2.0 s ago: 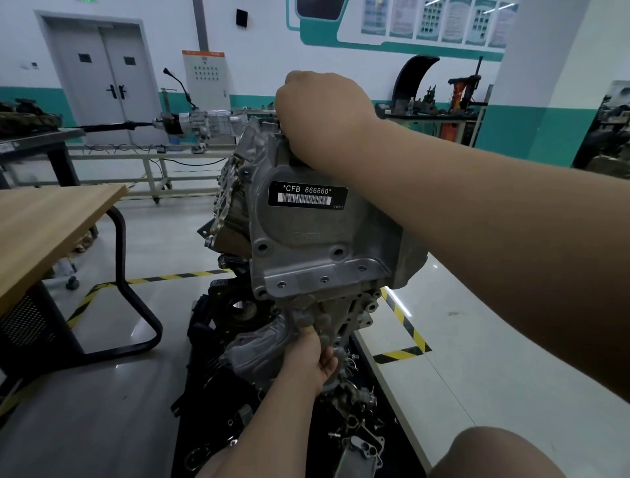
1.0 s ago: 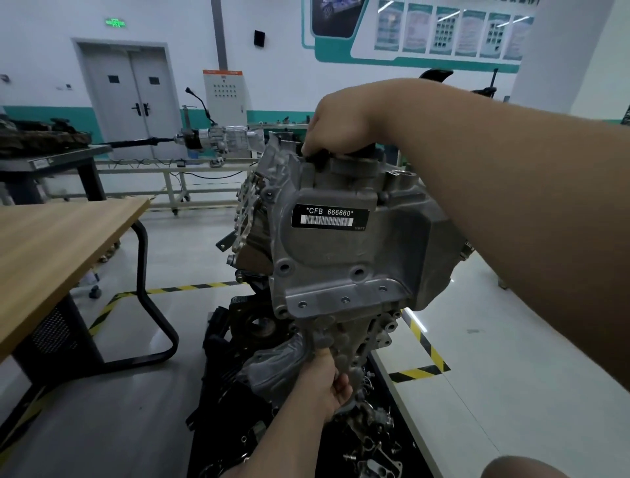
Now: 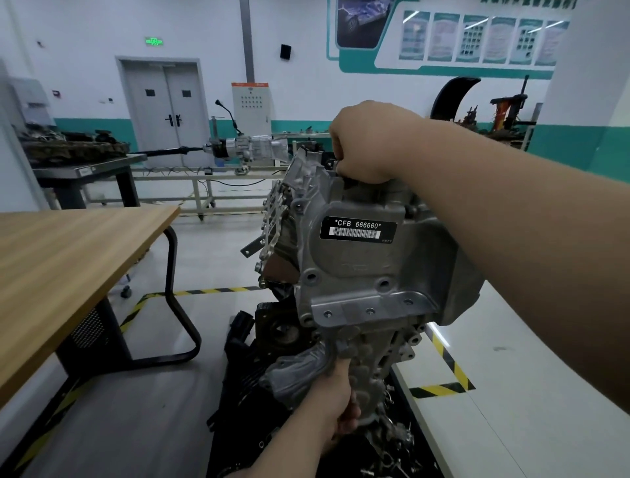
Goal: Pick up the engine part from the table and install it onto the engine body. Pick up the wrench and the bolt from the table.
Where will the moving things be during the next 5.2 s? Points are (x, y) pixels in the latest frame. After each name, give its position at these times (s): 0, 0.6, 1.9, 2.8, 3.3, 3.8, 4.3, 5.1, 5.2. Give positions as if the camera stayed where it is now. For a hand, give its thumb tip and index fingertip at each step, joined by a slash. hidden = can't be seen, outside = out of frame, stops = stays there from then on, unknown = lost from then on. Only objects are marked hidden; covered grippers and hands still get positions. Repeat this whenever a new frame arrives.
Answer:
red-handled ratchet wrench: hidden hidden outside outside outside outside outside (97, 463) (198, 386)
chrome socket extension bar: hidden hidden hidden outside hidden outside outside outside (129, 369)
bunch of steel bolts: hidden outside outside outside outside outside outside (132, 349) (194, 360)
left hand: (342, 344)/(357, 382) (224, 353)/(217, 366) outside outside outside outside outside (121, 321)/(125, 333) (201, 336)/(198, 340)
right hand: (343, 155)/(341, 152) (192, 295)/(191, 322) outside outside outside outside outside (190, 358)/(164, 358) (247, 364)/(224, 367)

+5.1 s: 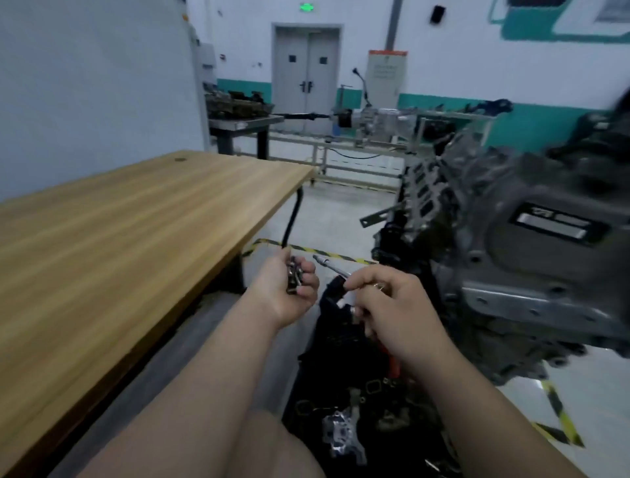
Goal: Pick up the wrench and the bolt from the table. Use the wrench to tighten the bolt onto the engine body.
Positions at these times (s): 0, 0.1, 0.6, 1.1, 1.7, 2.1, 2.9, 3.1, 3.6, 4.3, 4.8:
red-handled ratchet wrench: (390, 340) (428, 319) (522, 414) (489, 430) (499, 437) (443, 462) (456, 414) (471, 416) (462, 437) (499, 393) (472, 416)
chrome socket extension bar: (336, 269) (380, 286) (465, 358) (446, 375) (467, 381) (453, 377) (451, 373) (453, 358) (459, 371) (453, 357) (457, 368)
bunch of steel bolts: (294, 275) (339, 300) (396, 351) (397, 364) (438, 358) hidden hidden hidden hidden hidden hidden
single steel bolt: hidden hidden hidden (412, 343) (448, 328) (447, 326) (450, 327) stops
left hand: (290, 251)/(297, 260) (346, 283)/(349, 285) (405, 319)/(417, 328) (406, 329)/(418, 342) (439, 326)/(453, 339) (439, 328)/(450, 344) (451, 335)/(443, 361) (463, 363)/(466, 388) (464, 360)/(474, 387) (456, 362)/(468, 389) (461, 367)/(471, 395)
right hand: (354, 297)/(339, 289) (400, 319)/(389, 313) (479, 395)/(484, 406) (464, 407)/(453, 419) (480, 411)/(476, 384) (461, 408)/(462, 388) (445, 387)/(450, 362) (457, 381)/(458, 378) (491, 411)/(461, 426) (457, 396)/(471, 390) (475, 397)/(458, 393)

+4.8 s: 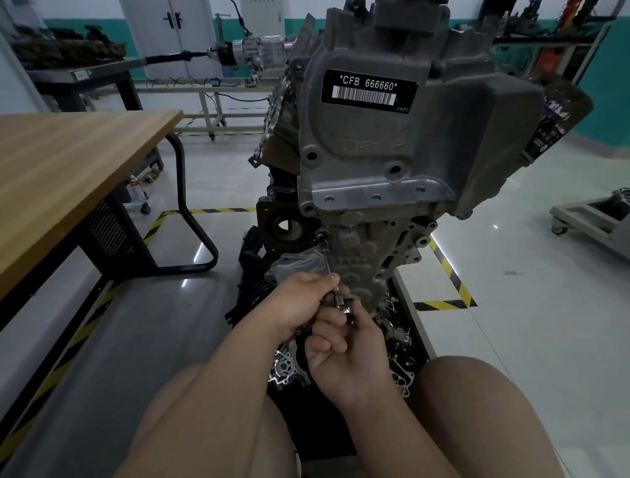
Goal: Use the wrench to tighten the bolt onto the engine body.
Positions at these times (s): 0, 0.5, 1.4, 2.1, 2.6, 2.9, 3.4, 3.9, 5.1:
red-handled ratchet wrench: (345, 310) (388, 301) (341, 314) (370, 321) (350, 317) (336, 331) (338, 333) (344, 314) (341, 278)
left hand: (337, 271)/(347, 293) (331, 275)/(335, 298) (334, 252)/(337, 275) (330, 249)/(335, 273) (327, 247)/(336, 261) (327, 246)/(338, 263) (328, 244)/(341, 263) (329, 246)/(341, 261) (335, 252)/(341, 269)
right hand: (349, 293)/(328, 294) (333, 299)/(342, 279) (342, 297)/(323, 302) (345, 294)/(308, 308) (350, 318)/(360, 344) (335, 322)/(324, 321) (343, 308)/(311, 319) (326, 314)/(323, 330) (325, 295)/(336, 276)

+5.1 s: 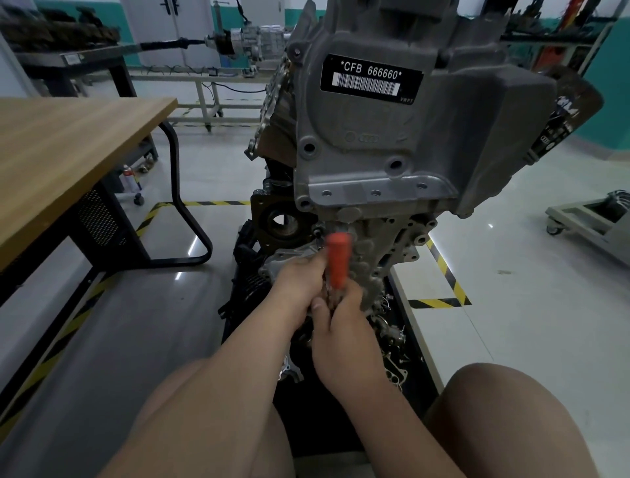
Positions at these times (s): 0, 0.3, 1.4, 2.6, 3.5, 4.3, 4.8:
red-handled ratchet wrench: (337, 276) (382, 308) (393, 290) (379, 292) (329, 318) (369, 275) (332, 315)
left hand: (331, 248)/(337, 266) (328, 269)/(340, 296) (335, 270)/(340, 293) (334, 275)/(335, 295) (327, 271)/(332, 291) (334, 271)/(338, 290) (328, 271)/(337, 292)
right hand: (320, 293)/(332, 274) (350, 280)/(321, 278) (332, 297)/(325, 300) (313, 306)/(326, 328) (335, 296)/(316, 317) (313, 301)/(337, 300) (333, 291)/(319, 297)

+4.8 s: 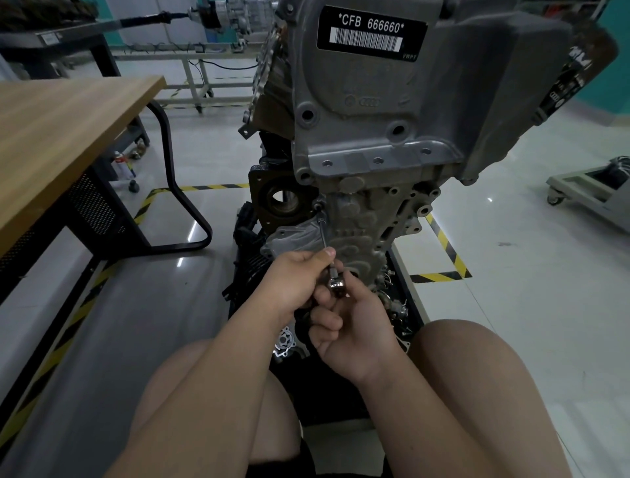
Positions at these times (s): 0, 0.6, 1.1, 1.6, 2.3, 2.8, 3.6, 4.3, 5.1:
red-handled ratchet wrench: (337, 288) (369, 292) (378, 265) (328, 292) (385, 279) (369, 292) (330, 293) (386, 273) (361, 298)
right hand: (337, 265)/(324, 270) (333, 270)/(312, 272) (327, 275)/(330, 275) (332, 272)/(309, 300) (327, 271)/(319, 314) (334, 269)/(308, 296) (336, 270)/(309, 296) (333, 268)/(329, 314) (337, 271)/(309, 299)

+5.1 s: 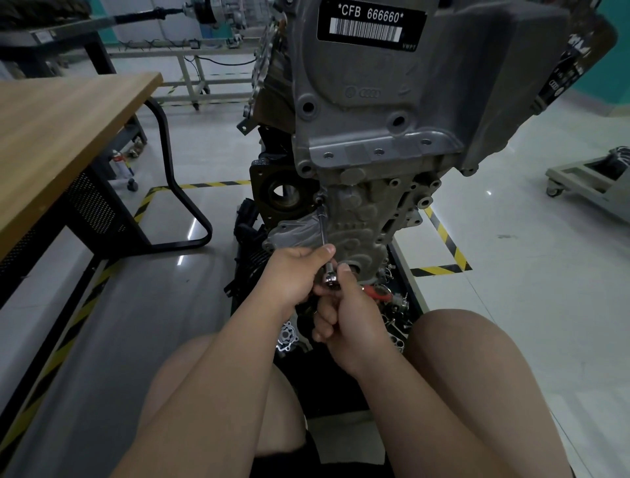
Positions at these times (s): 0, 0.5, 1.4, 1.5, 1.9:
red-handled ratchet wrench: (364, 290) (377, 248) (380, 279) (386, 257) (390, 266)
right hand: (339, 263)/(312, 291) (324, 272)/(335, 286) (334, 265)/(317, 299) (326, 269)/(331, 290) (330, 263)/(320, 297)

